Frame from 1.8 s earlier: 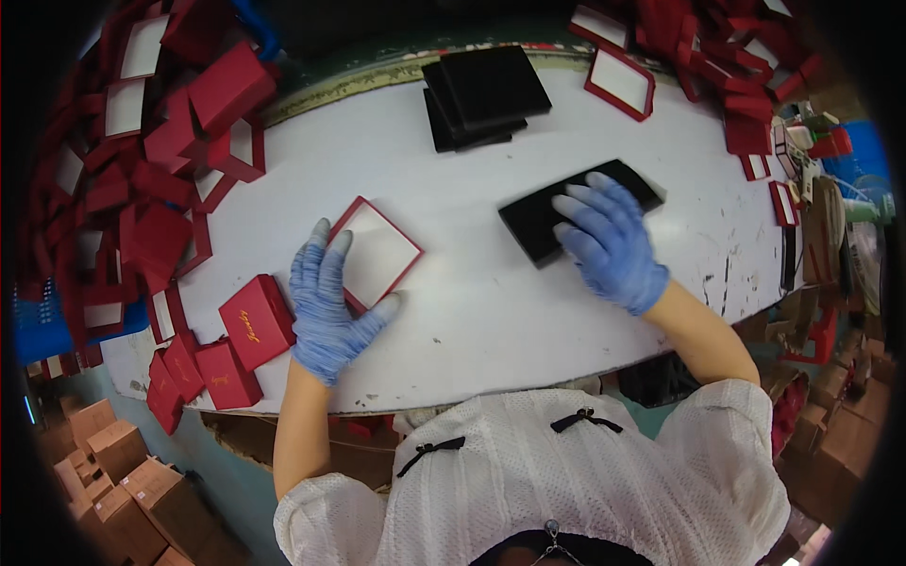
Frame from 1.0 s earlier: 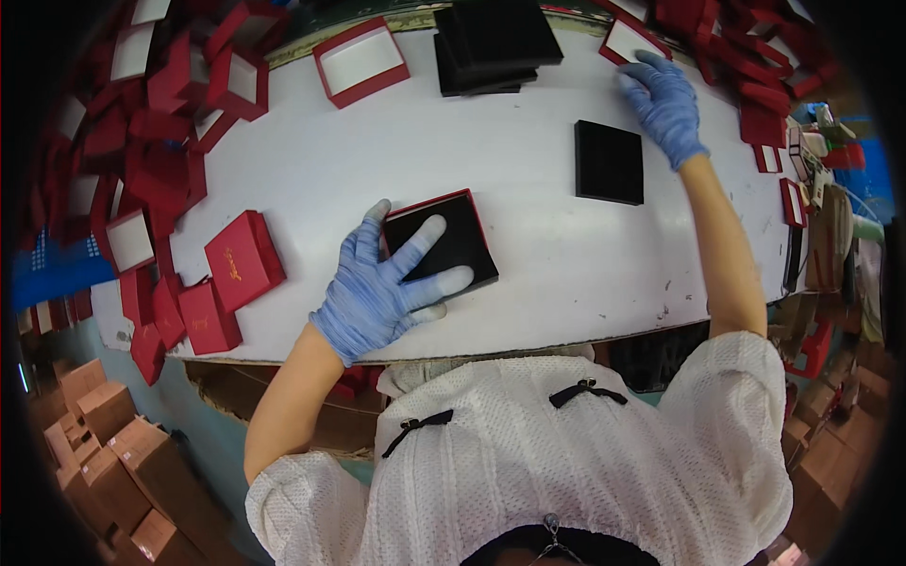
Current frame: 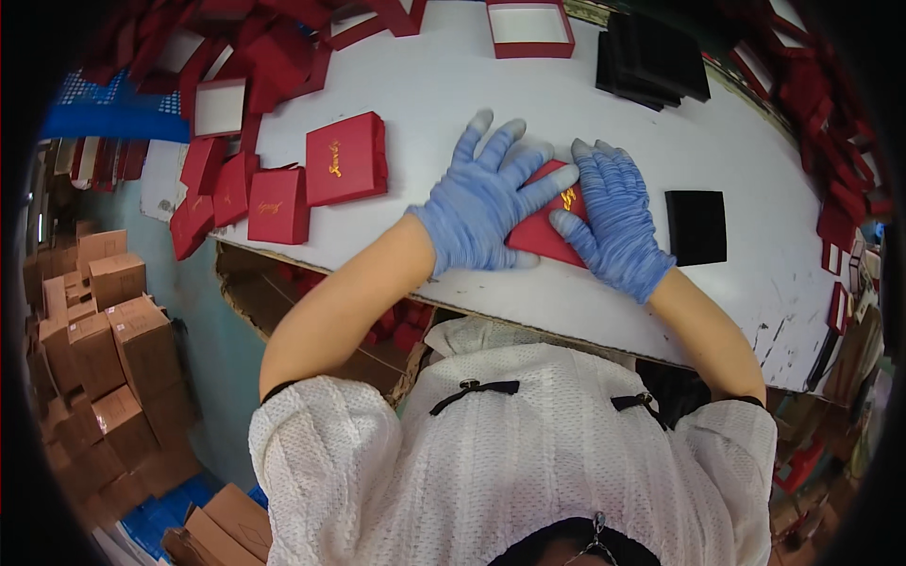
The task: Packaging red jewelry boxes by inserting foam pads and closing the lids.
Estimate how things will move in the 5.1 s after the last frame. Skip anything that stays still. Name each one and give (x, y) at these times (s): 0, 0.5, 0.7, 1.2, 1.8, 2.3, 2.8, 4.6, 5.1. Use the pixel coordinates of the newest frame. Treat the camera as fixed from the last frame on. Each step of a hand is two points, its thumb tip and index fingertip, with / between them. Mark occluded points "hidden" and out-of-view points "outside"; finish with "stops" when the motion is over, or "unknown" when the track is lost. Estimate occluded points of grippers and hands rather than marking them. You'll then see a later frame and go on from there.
red lid with gold lettering: (552, 215) (301, 228) (277, 248) (277, 248) (277, 248) (277, 248) (277, 248) (277, 248) hidden
closed red jewelry box: (347, 158) (271, 301) hidden hidden hidden hidden hidden hidden hidden
black foam pad: (697, 226) (658, 230) (613, 231) (600, 184) (575, 219) (540, 249) (553, 244) hidden hidden
red box base: (219, 108) (219, 108) (219, 108) (322, 71) (604, 215) (545, 249) (555, 246) hidden hidden
red lid with gold lettering: hidden hidden hidden hidden hidden hidden (787, 18) (332, 212) (332, 212)
red box base: hidden hidden hidden hidden (433, 94) (433, 94) (433, 94) (436, 113) (496, 180)
black foam pad: hidden hidden hidden hidden hidden hidden hidden (628, 21) (496, 187)
left hand: (529, 251)/(559, 159) (302, 232)/(248, 164) (223, 158)/(174, 137) (364, 108)/(296, 26) (550, 281)/(567, 179) (515, 305)/(556, 280) (531, 294)/(567, 239) (420, 173)/(414, 114) (495, 252)/(523, 191)
right hand: (560, 214)/(584, 147) (639, 240)/(672, 172) (599, 259)/(625, 169) (583, 225)/(614, 157) (562, 281)/(564, 265) unknown

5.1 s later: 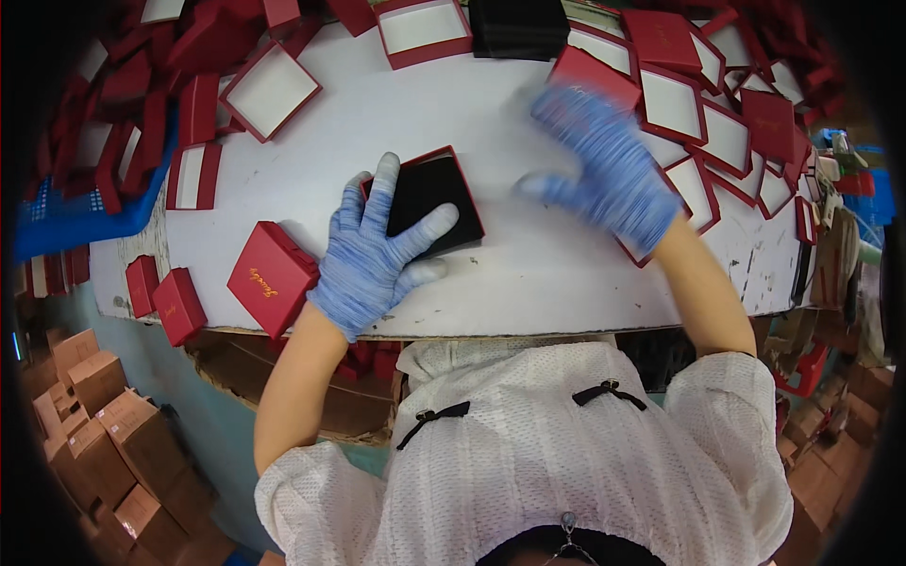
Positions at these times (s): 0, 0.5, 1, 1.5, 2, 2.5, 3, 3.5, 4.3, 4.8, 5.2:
red box base: (425, 202) (445, 230) hidden hidden hidden hidden hidden hidden hidden hidden hidden
red lid with gold lettering: (595, 78) (443, 219) (282, 224) (252, 229) (252, 229) (252, 229) hidden hidden hidden hidden hidden
red box base: (270, 91) (270, 91) (270, 91) (432, 173) (413, 215) (443, 224) hidden hidden hidden hidden hidden
black foam pad: (520, 20) (520, 20) (522, 18) (436, 155) (412, 214) hidden hidden hidden hidden hidden hidden
red lid with gold lettering: (602, 50) (602, 50) (602, 50) (602, 50) (603, 104) (441, 210) (228, 242) (223, 250) (223, 250) (223, 250) (222, 226)
red box base: (193, 175) (193, 175) (193, 175) (193, 175) (193, 175) (193, 175) (193, 175) (214, 153) (419, 198) (462, 229) hidden
black foam pad: hidden hidden hidden (514, 24) (514, 24) (514, 24) (507, 23) (426, 77) (419, 197) hidden hidden
red lid with gold lettering: (637, 243) (637, 243) (637, 243) (637, 243) (637, 243) (637, 243) (637, 243) (637, 243) (617, 223) (462, 217) (292, 220)
left hand: (445, 270)/(457, 203) (450, 266)/(415, 155) (304, 263)/(255, 170) (448, 227)/(398, 111) (416, 270)/(428, 206) (437, 257)/(425, 148) (229, 233)/(175, 180) (229, 156)/(187, 135) (423, 261)/(441, 209) (460, 263)/(455, 151) (304, 282)/(272, 186)
right hand: (532, 181)/(527, 121) (465, 267)/(437, 182) (545, 15)/outside (474, 191)/(461, 182) (606, 121)/(590, 88) (432, 169)/(430, 130) (532, 40)/(523, 9) (489, 106)/(467, 81) (595, 312)/(592, 273) (467, 170)/(457, 149) (527, 70)/(531, 30)

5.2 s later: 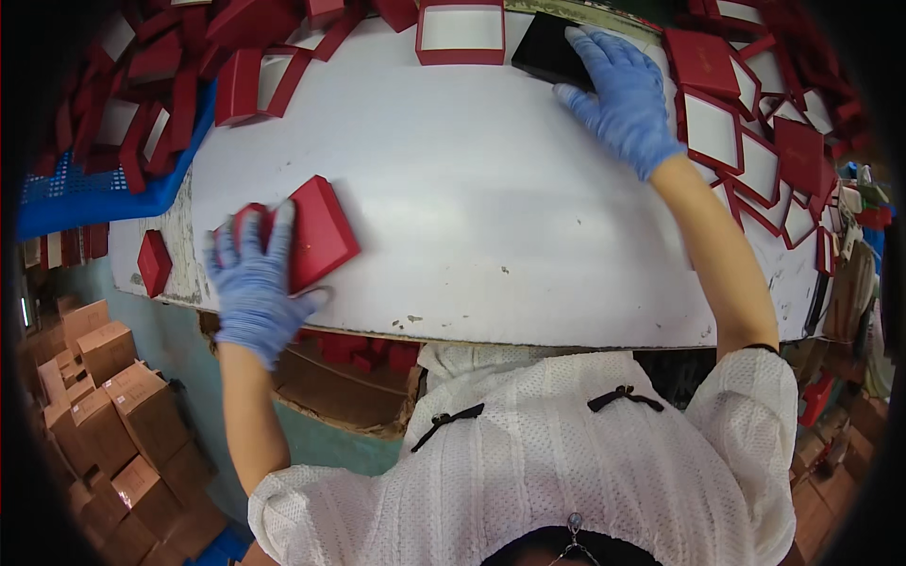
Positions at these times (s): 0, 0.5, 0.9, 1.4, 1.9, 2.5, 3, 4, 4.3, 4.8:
red lid with gold lettering: (243, 229) (213, 267) (213, 267) (213, 267) (213, 267) (213, 267) hidden hidden hidden hidden
red lid with gold lettering: (319, 231) (288, 264) (288, 264) (288, 264) (288, 264) (288, 264) hidden hidden hidden hidden
red box base: (280, 81) (352, 128) (487, 206) (519, 224) (529, 263) hidden hidden hidden hidden hidden
black foam pad: (555, 50) (545, 51) (483, 209) (511, 222) (524, 273) hidden hidden hidden hidden hidden
red lid with gold lettering: (709, 130) (709, 130) (709, 130) (598, 187) (526, 216) (409, 204) (229, 285) stops
red box base: hidden hidden (242, 95) (242, 95) (242, 95) (242, 95) (242, 95) (485, 214) (527, 217) hidden
black foam pad: hidden (548, 85) (548, 85) (548, 85) (548, 85) (548, 85) (501, 121) (489, 214) (538, 216) hidden
red lid with gold lettering: (701, 62) (701, 62) (701, 62) (701, 62) (701, 62) (701, 62) (701, 62) (680, 55) (552, 153) (481, 226)
red box base: (238, 86) (238, 86) (238, 86) (238, 86) (238, 86) (238, 86) (225, 160) (376, 98) stops
left hand: (326, 286)/(296, 190) (356, 180)/(328, 129) (468, 272)/(493, 216) (491, 273)/(475, 170) (496, 291)/(449, 161) (397, 258)/(370, 164) (230, 191)/(211, 117) (477, 274)/(515, 239) (507, 267)/(496, 159) (462, 283)/(447, 180)
right hand: (559, 82)/(565, 41) (567, 98)/(556, 74) (588, 200)/(574, 176) (656, 142)/(626, 112) (549, 155)/(545, 145) (478, 142)/(483, 92) (518, 166)/(519, 112) (691, 103)/(678, 28) (569, 215)/(548, 118) (565, 155)/(541, 63)

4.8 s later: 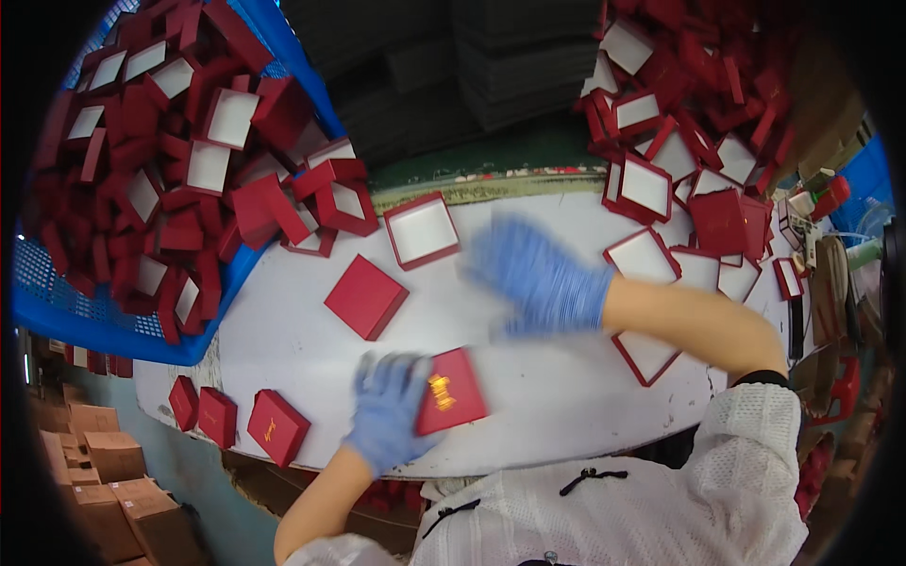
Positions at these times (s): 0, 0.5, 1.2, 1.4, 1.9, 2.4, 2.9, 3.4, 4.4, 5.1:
red lid with gold lettering: (450, 391) (312, 397) stops
red box base: (422, 231) (426, 234) (469, 339) (479, 358) (485, 365) (494, 367) (502, 397) hidden hidden hidden
stack of black foam pads: hidden hidden (509, 221) (521, 229) (520, 256) stops
black foam pad: hidden hidden hidden (520, 203) (529, 229) (497, 370) hidden hidden hidden hidden
red lid with gold lettering: (641, 260) (641, 260) (641, 260) (640, 260) (638, 259) (636, 259) (501, 384) (381, 392) (350, 384) (350, 384)
red box base: (365, 297) (365, 297) (365, 297) (365, 297) (365, 297) (365, 297) (365, 297) (365, 297) (474, 378) (486, 402)
black foam pad: hidden hidden hidden hidden hidden (528, 231) (528, 231) (524, 232) (474, 378) hidden
red lid with gold lettering: (647, 354) (647, 354) (647, 354) (647, 354) (647, 354) (647, 354) (647, 354) (647, 354) (637, 349) (484, 396)
left hand: (445, 432)/(423, 358) (428, 301)/(410, 221) (470, 378)/(452, 326) (483, 400)/(461, 342) (494, 407)/(453, 340) (500, 416)/(519, 385) (500, 424)/(488, 341) (420, 455)/(375, 329) (480, 429)/(500, 392) (471, 422)/(481, 351)
right hand: (500, 330)/(469, 266) (513, 35)/outside (526, 240)/(502, 192) (538, 232)/(527, 199) (555, 250)/(549, 228) (615, 301)/(613, 277) (502, 355)/(500, 336) (537, 255)/(531, 215) (627, 391)/(634, 373) (485, 368)/(475, 341)

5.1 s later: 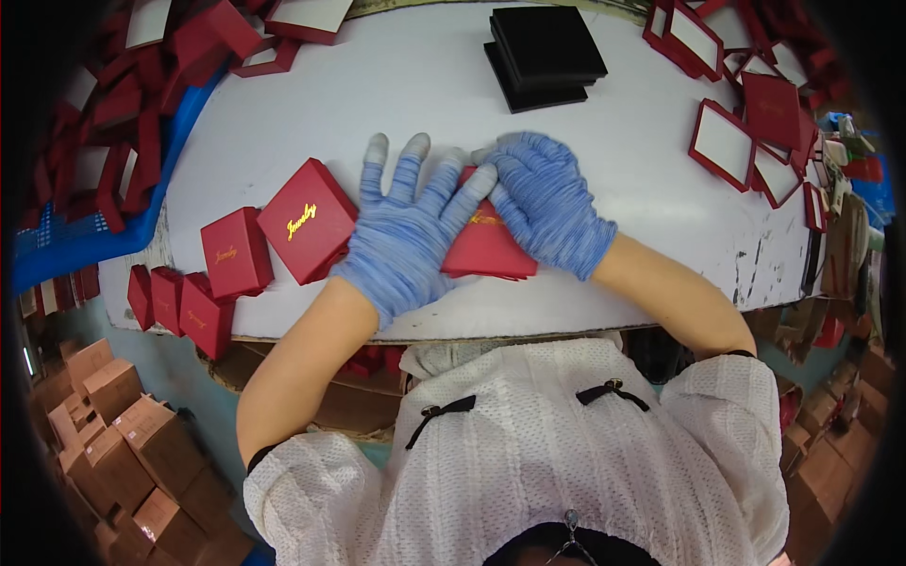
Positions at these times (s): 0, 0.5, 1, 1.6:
red lid with gold lettering: (486, 229) (259, 208) stops
red box base: (309, 16) (314, 13) (463, 182) (486, 207)
black foam pad: (549, 42) (504, 2) (496, 112) (490, 206)
red lid with gold lettering: (722, 144) (722, 144) (722, 144) (695, 122)
left hand: (466, 266)/(485, 168) (289, 57)/(296, 1) (458, 233)/(429, 125) (470, 267)/(509, 195)
right hand: (488, 194)/(476, 158) (512, 32)/outside (549, 153)/(529, 129) (672, 144)/(689, 131)

